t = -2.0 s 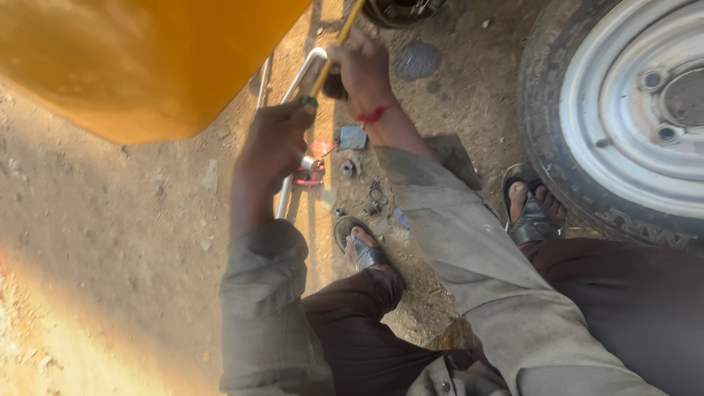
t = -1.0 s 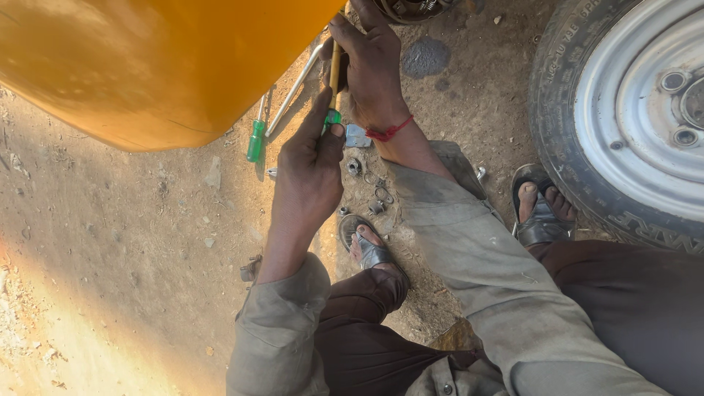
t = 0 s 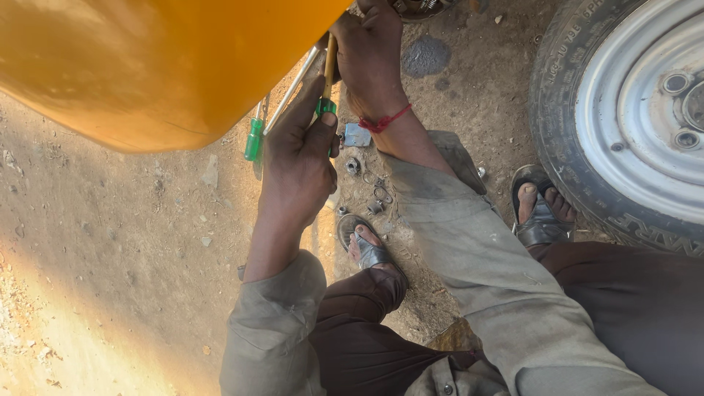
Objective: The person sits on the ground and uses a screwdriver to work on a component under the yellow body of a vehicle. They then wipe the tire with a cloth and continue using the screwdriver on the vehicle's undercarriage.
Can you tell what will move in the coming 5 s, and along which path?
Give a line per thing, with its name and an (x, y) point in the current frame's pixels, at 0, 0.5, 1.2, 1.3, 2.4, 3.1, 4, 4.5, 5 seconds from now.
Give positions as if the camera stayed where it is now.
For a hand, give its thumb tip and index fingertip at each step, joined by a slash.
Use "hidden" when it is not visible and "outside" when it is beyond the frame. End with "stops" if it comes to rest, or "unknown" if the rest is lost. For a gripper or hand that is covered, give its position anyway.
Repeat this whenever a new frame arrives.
long screwdriver with yellow shaft and green handle: (331, 57) (327, 60) (331, 53) (331, 50) (347, 49) (352, 51) (359, 50) (365, 40) (355, 104)
left hand: (332, 115)/(323, 78) (323, 113)/(319, 76) (328, 105)/(322, 63) (329, 101)/(323, 59) (348, 103)/(339, 57) (354, 113)/(346, 69) (368, 101)/(354, 58) (371, 84)/(356, 37) (371, 166)/(355, 138)
right hand: (336, 16)/(328, 17) (337, 23)/(332, 30) (343, 14)/(334, 34) (341, 7)/(334, 28) (356, 1)/(357, 32) (355, 1)/(349, 9) outside outside/(380, 8) (352, 83)/(353, 78)

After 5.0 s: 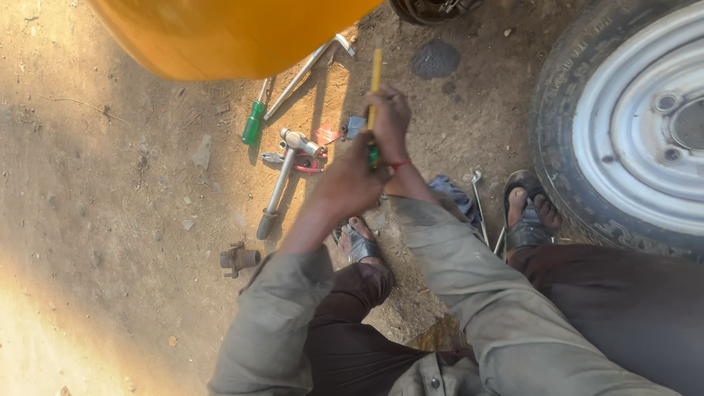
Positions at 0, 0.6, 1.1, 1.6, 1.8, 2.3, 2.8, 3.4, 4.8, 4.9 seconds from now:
long screwdriver with yellow shaft and green handle: (373, 108) (321, 187) (441, 188) (570, 115) outside outside outside outside outside outside
left hand: (385, 167)/(370, 140) (238, 150)/(251, 147) (317, 151)/(320, 152) (228, 181)/(249, 179) (223, 217)/(168, 181) (330, 251)/(311, 203) (326, 254)/(309, 207) stops
right hand: (370, 88)/(371, 84) (294, 196)/(282, 171) (447, 207)/(423, 165) (547, 132)/(558, 109) outside outside outside outside outside outside

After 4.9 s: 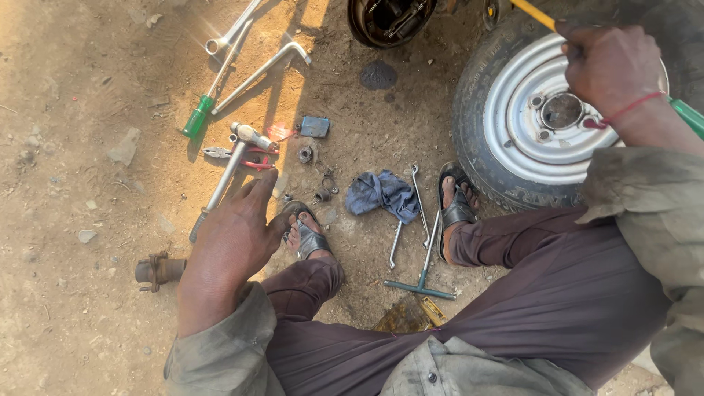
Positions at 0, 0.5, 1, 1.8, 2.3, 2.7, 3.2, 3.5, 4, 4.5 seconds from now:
long screwdriver with yellow shaft and green handle: (588, 49) (579, 62) (583, 50) (573, 53) (571, 56) (579, 46) (586, 40) (581, 40) (613, 3) (601, 16)
left hand: (288, 219)/(268, 171) (289, 217)/(269, 169) (293, 212)/(275, 169) (290, 214)/(274, 170) (292, 216)/(276, 171) (292, 216)/(275, 173) (290, 217)/(273, 173) (293, 217)/(275, 174) (295, 222)/(283, 174) (292, 224)/(279, 179)
right hand: (564, 47)/(558, 30) (559, 57)/(550, 44) (562, 51)/(554, 32) (553, 55)/(546, 41) (557, 59)/(550, 42) (561, 44)/(553, 30) (573, 44)/(554, 18) (571, 46)/(549, 21) (582, 16)/(577, 7) (564, 33)/(562, 20)

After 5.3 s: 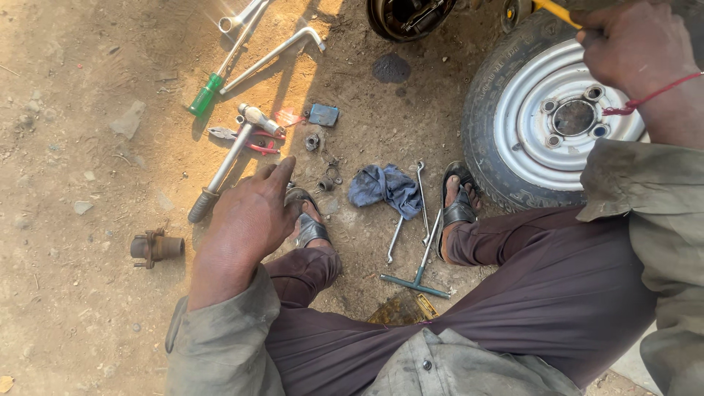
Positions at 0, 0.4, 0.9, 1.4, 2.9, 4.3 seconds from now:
long screwdriver with yellow shaft and green handle: (605, 38) (612, 44) (607, 45) (612, 43) (589, 59) (495, 166)
left hand: (297, 206)/(289, 157) (299, 206)/(289, 159) (300, 204)/(290, 158) (299, 203)/(290, 157) (301, 202)/(290, 159) (320, 194)/(320, 186)
right hand: (584, 36)/(582, 19) (580, 44)/(585, 31) (586, 45)/(583, 26) (580, 40)/(580, 20) (573, 55)/(576, 37) (476, 181)/(450, 162)

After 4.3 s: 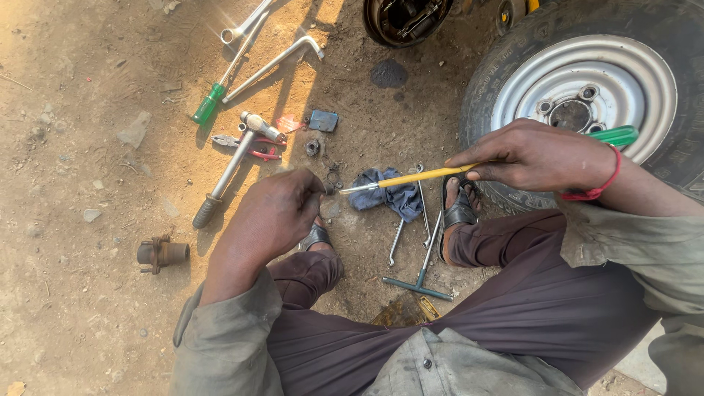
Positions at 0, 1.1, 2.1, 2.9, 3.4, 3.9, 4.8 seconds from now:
long screwdriver with yellow shaft and green handle: (484, 165) (477, 164) (484, 165) (396, 164) stops
blue cloth rag: (385, 192) (385, 192) (385, 192) (385, 192) (371, 188) (391, 139) (427, 47)
left hand: (318, 197)/(317, 189) (335, 206)/(327, 201) (318, 197)/(313, 195) (300, 200)/(305, 172) (299, 218)/(300, 173) (325, 257)/(323, 207) (336, 273)/(335, 239)
right hand: (470, 181)/(444, 163) (470, 182)/(450, 162) (467, 177)/(453, 167) (409, 198)/(398, 167) (375, 182)/(365, 169) unknown

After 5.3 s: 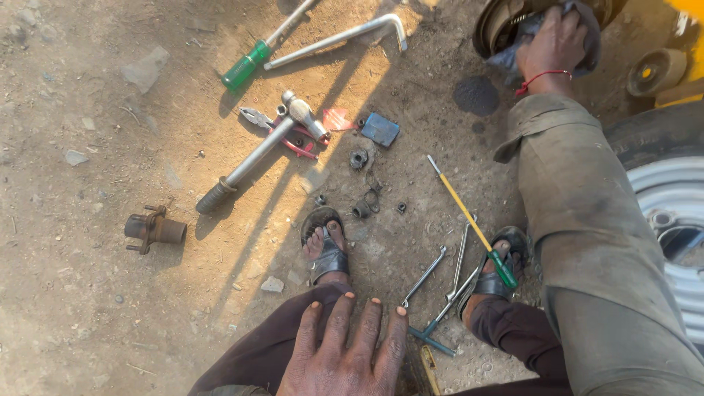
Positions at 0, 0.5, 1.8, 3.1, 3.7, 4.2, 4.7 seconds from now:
blue cloth rag: (544, 42) (541, 70) (431, 256) (372, 226) (477, 284) (428, 307) (381, 313)
left hand: (386, 355)/(393, 310) (392, 349)/(398, 312) (409, 262)/(404, 172) (348, 171)/(368, 165) (463, 312)/(468, 277) (434, 304)/(443, 259) (367, 295)/(343, 225)
right hand: (528, 39)/(551, 9) (531, 79)/(554, 65) (428, 176)/(401, 176) (435, 383)/(397, 304) (468, 243)/(451, 216) (412, 284)/(387, 258) outside

